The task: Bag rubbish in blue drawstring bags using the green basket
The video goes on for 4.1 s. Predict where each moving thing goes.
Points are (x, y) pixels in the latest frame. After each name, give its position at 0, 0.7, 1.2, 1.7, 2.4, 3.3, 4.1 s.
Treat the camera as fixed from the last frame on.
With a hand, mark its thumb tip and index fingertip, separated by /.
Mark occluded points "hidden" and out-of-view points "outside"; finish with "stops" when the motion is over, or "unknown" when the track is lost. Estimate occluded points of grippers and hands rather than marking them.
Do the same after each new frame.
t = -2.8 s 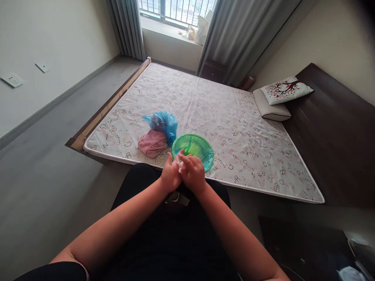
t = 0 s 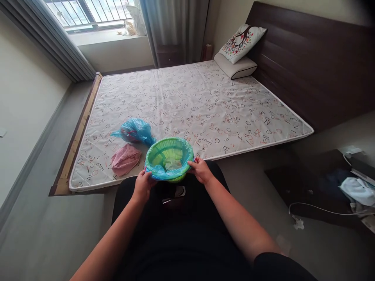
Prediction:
green plastic basket: (169, 160) (155, 161) (172, 141) stops
blue bag with red drawstring: (169, 162) (157, 163) (149, 160) (171, 147) (177, 139) (162, 140) (174, 161)
crumpled white tissue: hidden (160, 153) (162, 160) (177, 146) hidden hidden hidden
left hand: (152, 171)/(149, 171) (148, 172)/(144, 174) (125, 165)/(123, 163) (138, 161)/(138, 161) (146, 147)/(147, 145) (128, 127)/(113, 112) (176, 155)/(175, 138)
right hand: (186, 161)/(193, 161) (177, 170)/(177, 171) (175, 171)/(178, 175) (195, 151)/(200, 155) (206, 121)/(210, 126) (199, 122)/(199, 125) (170, 148)/(168, 151)

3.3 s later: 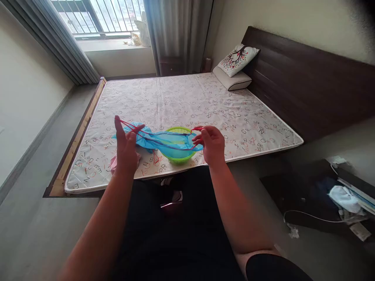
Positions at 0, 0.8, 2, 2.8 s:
blue bag with red drawstring: (167, 143) (177, 163) (177, 160) (170, 159)
left hand: (136, 130)/(121, 116) (178, 157)/(178, 142) (175, 157)/(172, 162) (168, 147)/(164, 149)
right hand: (200, 128)/(200, 131) (173, 151)/(172, 153) (179, 147)/(176, 149) (165, 160)/(169, 159)

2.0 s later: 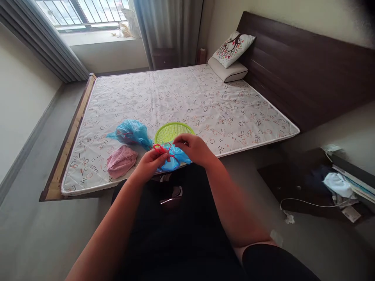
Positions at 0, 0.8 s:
blue bag with red drawstring: (173, 157) (165, 156)
left hand: (170, 154)/(168, 159) (163, 144)/(159, 146)
right hand: (174, 143)/(171, 145) (161, 157)/(165, 156)

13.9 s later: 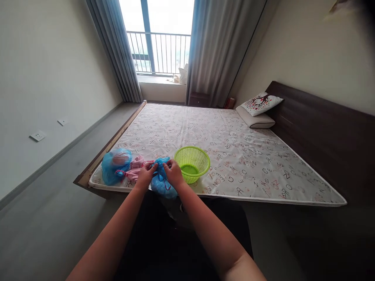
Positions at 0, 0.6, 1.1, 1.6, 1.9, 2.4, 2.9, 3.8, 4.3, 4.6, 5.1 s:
green plastic basket: (192, 164) (200, 161) (208, 154) stops
blue bag with red drawstring: (163, 180) (165, 177) (166, 166) (172, 160) (171, 158) (171, 154) (175, 157) (176, 156) (176, 158) (178, 156) (176, 154)
left hand: (160, 163)/(156, 164) (158, 160)/(151, 162) (163, 146)/(157, 146) (174, 146)/(172, 146) (167, 145)/(166, 146) (167, 146)/(168, 142) (175, 148)/(175, 150) (171, 143)/(171, 146) (178, 146)/(176, 147) (179, 149)/(177, 151) (156, 139)/(157, 145)
right hand: (163, 164)/(166, 166) (209, 167)/(211, 166) (213, 159)/(217, 156) (177, 149)/(177, 148) (180, 151)/(180, 150) (181, 147)/(180, 143) (179, 148)/(178, 146) (185, 146)/(185, 147) (177, 148)/(178, 147) (183, 144)/(185, 144) (187, 142)/(189, 142)

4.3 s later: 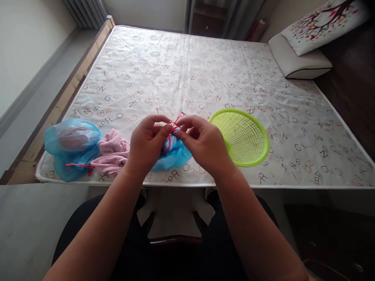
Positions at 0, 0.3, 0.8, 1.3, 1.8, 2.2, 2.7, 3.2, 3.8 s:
blue bag with red drawstring: (173, 154) (176, 149) (172, 142) (175, 151) (177, 146) (171, 154) (175, 150) (180, 154) (168, 148)
left hand: (176, 125)/(170, 124) (180, 133)/(174, 134) (117, 105)/(125, 118) (181, 131)/(177, 130) (170, 116)/(168, 120) (173, 119)/(172, 128) (172, 120)/(160, 145) (176, 126)/(158, 155) (113, 93)/(109, 103)
right hand: (175, 130)/(176, 126) (189, 119)/(195, 118) (199, 114)/(204, 112) (180, 124)/(186, 115) (188, 125)/(189, 108) (182, 133)/(189, 136) (187, 130)/(190, 135) (179, 146)/(178, 142) (210, 113)/(212, 105)

